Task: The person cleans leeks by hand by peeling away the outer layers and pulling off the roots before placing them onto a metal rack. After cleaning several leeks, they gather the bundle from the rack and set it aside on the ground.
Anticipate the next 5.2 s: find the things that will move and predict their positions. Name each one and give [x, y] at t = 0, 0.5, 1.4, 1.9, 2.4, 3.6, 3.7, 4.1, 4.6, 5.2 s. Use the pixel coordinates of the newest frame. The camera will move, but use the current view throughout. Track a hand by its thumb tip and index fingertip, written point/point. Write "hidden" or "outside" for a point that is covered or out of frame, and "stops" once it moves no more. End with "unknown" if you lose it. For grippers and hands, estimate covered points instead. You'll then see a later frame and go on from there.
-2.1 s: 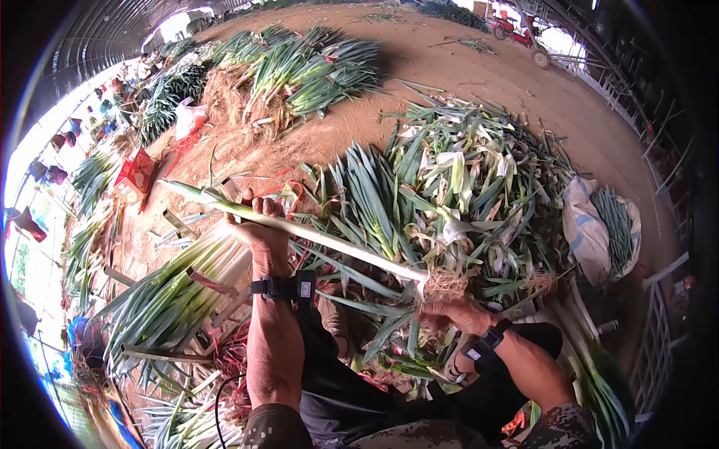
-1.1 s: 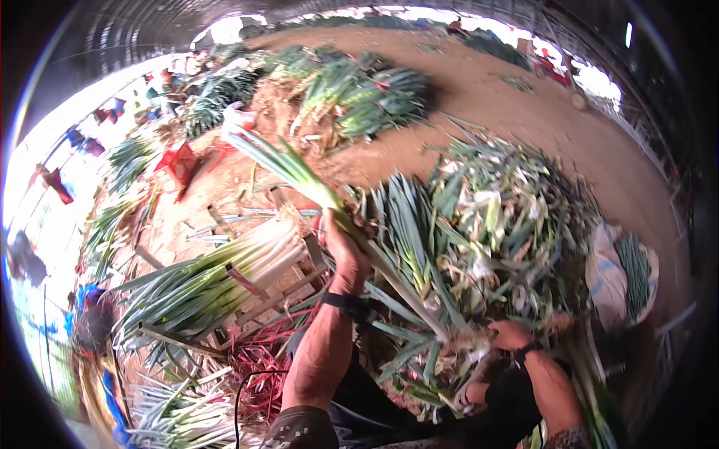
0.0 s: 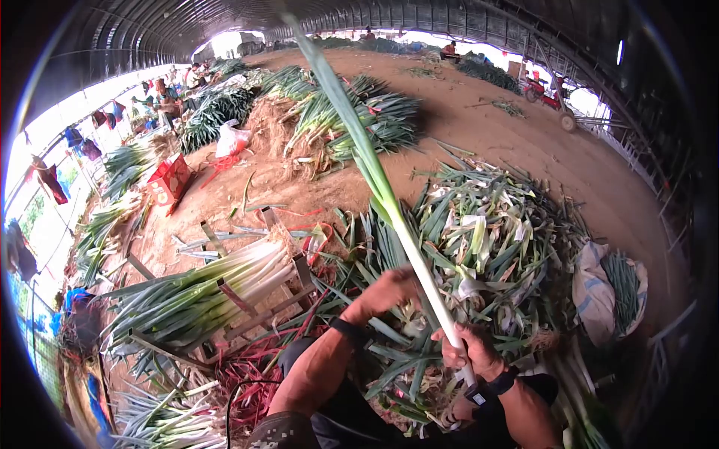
long slender leek: [389, 204] [334, 221] [186, 304] [141, 273] [174, 285] [210, 310] [210, 313] [209, 310] hidden hidden
left hand: [416, 287]/[426, 270] [357, 236]/[360, 242] [181, 294]/[190, 299] [132, 272]/[141, 271] [165, 279]/[174, 284] [220, 292]/[220, 299] [225, 294]/[224, 295] [230, 303]/[231, 298] [305, 268]/[315, 271] [374, 232]/[386, 241]
right hand: [459, 324]/[435, 342] [437, 357]/[436, 351] [422, 371]/[423, 369] [416, 375]/[416, 372] [417, 377]/[418, 374] [418, 380]/[419, 376] [417, 380]/[418, 377] [415, 380]/[416, 374] [420, 381]/[420, 375] [406, 346]/[404, 347]

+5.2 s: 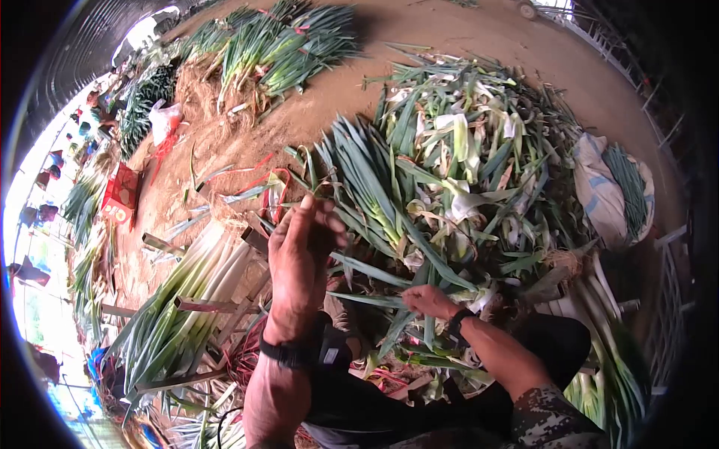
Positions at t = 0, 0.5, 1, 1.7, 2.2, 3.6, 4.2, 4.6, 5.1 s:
thick leek with fanned leaves: hidden [380, 176] [384, 179] [373, 151] [305, 134] [453, 84] [360, 166] [432, 179] [380, 183]
left hand: [301, 200]/[325, 206] [297, 209]/[320, 215] [309, 205]/[329, 214] [315, 195]/[333, 198] [323, 179]/[344, 169] [419, 249]/[400, 255] [361, 168]/[366, 170] [430, 188]/[426, 188] [321, 156]/[371, 145]
right hand: [406, 300]/[404, 301] [431, 272]/[433, 275] [406, 282]/[415, 276] [384, 258]/[381, 258] [392, 260]/[383, 237] [463, 228]/[461, 236] [440, 240]/[447, 231] [432, 216]/[434, 215] [472, 190]/[463, 198]

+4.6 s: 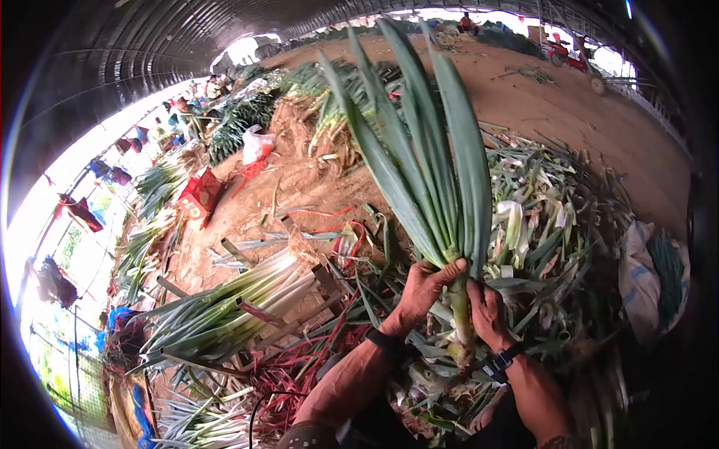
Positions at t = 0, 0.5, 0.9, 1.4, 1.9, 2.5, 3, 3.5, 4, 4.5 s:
thick leek with fanned leaves: [452, 256] [419, 255] [361, 251] [344, 259] [378, 240] [383, 240] [397, 228] [395, 239] [408, 216] [394, 216]
left hand: [463, 264]/[463, 264] [393, 227]/[429, 225] [320, 234]/[351, 221] [316, 235]/[342, 219] [362, 242]/[379, 234] [393, 258]/[396, 246] [389, 247]/[401, 242] [403, 248]/[410, 259] [446, 285]/[444, 280] [458, 312]/[461, 308]
right hand: [465, 286]/[468, 286] [503, 272]/[496, 277] [552, 259]/[539, 266] [461, 327]/[460, 302] [449, 325]/[458, 303] [456, 319]/[464, 293] [453, 319]/[458, 301] [459, 318]/[465, 298] [464, 309]/[470, 304] [465, 315]/[467, 304]

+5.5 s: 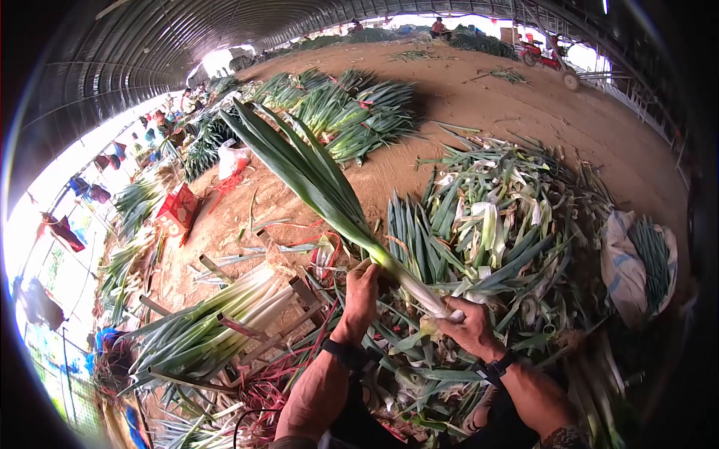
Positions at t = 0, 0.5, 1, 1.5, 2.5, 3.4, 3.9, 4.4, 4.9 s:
thick leek with fanned leaves: [368, 244] [371, 227] [371, 219] [381, 220] [360, 242] [347, 238] [344, 250] [370, 255] [334, 245]
left hand: [378, 265]/[389, 268] [373, 260]/[385, 257] [413, 307]/[409, 307] [390, 269]/[399, 255] [348, 248]/[381, 240] [339, 252]/[377, 242] [374, 260]/[377, 274] [394, 255]/[397, 269] [346, 234]/[352, 248]
right hand: [439, 321]/[443, 303] [443, 324]/[438, 312] [444, 318]/[439, 303] [447, 316]/[441, 303] [415, 331]/[414, 304] [407, 355]/[428, 346] [407, 362]/[425, 360] [437, 373]/[454, 374] [494, 403]/[504, 402]

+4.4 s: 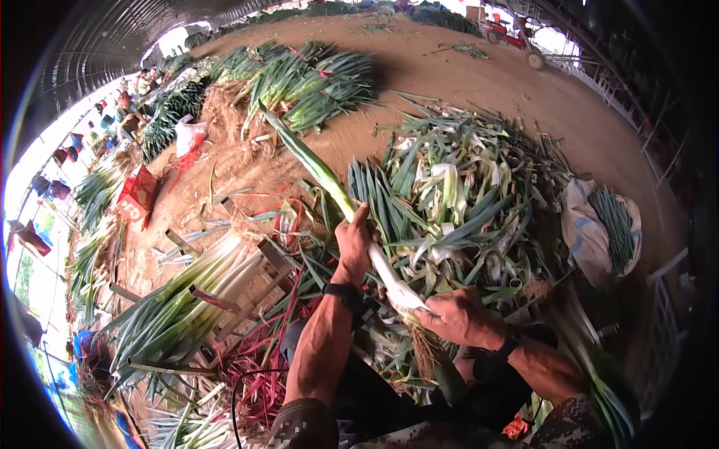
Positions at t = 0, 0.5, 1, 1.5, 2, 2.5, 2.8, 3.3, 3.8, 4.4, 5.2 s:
thick leek with fanned leaves: [343, 202] [304, 199] [287, 187] [289, 192] [298, 184] [294, 192] [266, 202] [269, 194] [262, 197] [270, 190] [279, 186]
left hand: [365, 203]/[368, 218] [316, 187]/[322, 201] [309, 183]/[315, 183] [307, 187]/[310, 188] [309, 189]/[335, 181] [308, 188]/[317, 182] [280, 193]/[286, 202] [288, 188]/[299, 195] [277, 188]/[290, 203] [288, 187]/[299, 177] [297, 192]/[314, 174]
right hand: [420, 313]/[436, 313] [479, 342]/[488, 342] [408, 287]/[407, 262] [429, 341]/[440, 341] [415, 270]/[408, 250] [407, 300]/[422, 303] [446, 352]/[452, 348] [433, 268]/[433, 248] [444, 291]/[437, 267] [391, 282]/[394, 280] [394, 288]/[392, 282]

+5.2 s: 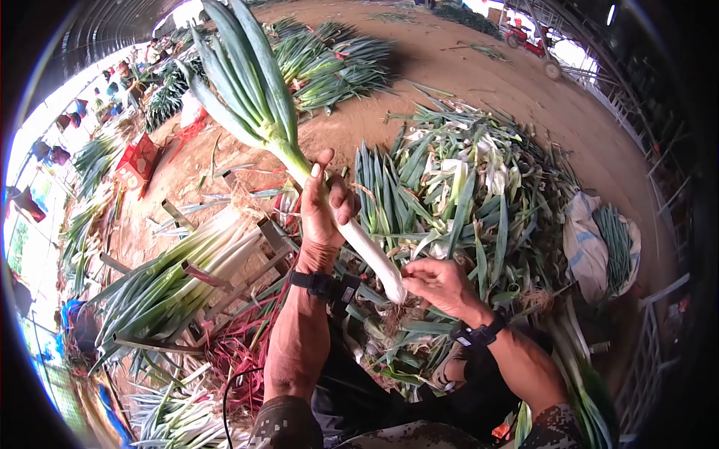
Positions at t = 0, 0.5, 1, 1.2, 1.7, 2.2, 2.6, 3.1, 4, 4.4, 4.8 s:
thick leek with fanned leaves: [294, 162] [297, 163] [301, 164] [293, 162] [301, 176] [282, 184] [291, 177] [304, 175] [289, 186] stops
left hand: [313, 170]/[334, 153] [320, 171]/[336, 160] [316, 182]/[340, 158] [310, 182]/[336, 158] [292, 179]/[319, 175] [261, 182]/[304, 172] [278, 178]/[323, 170] [282, 179]/[326, 169] [269, 189]/[313, 181] stops
right hand: [406, 283]/[403, 276] [402, 284]/[400, 278] [404, 283]/[400, 284] [404, 281]/[394, 282] [411, 267]/[419, 278] [427, 278]/[436, 256] [397, 265]/[398, 264] [426, 258]/[420, 257] [411, 285]/[414, 277] [414, 286]/[414, 278] [407, 291]/[414, 287]

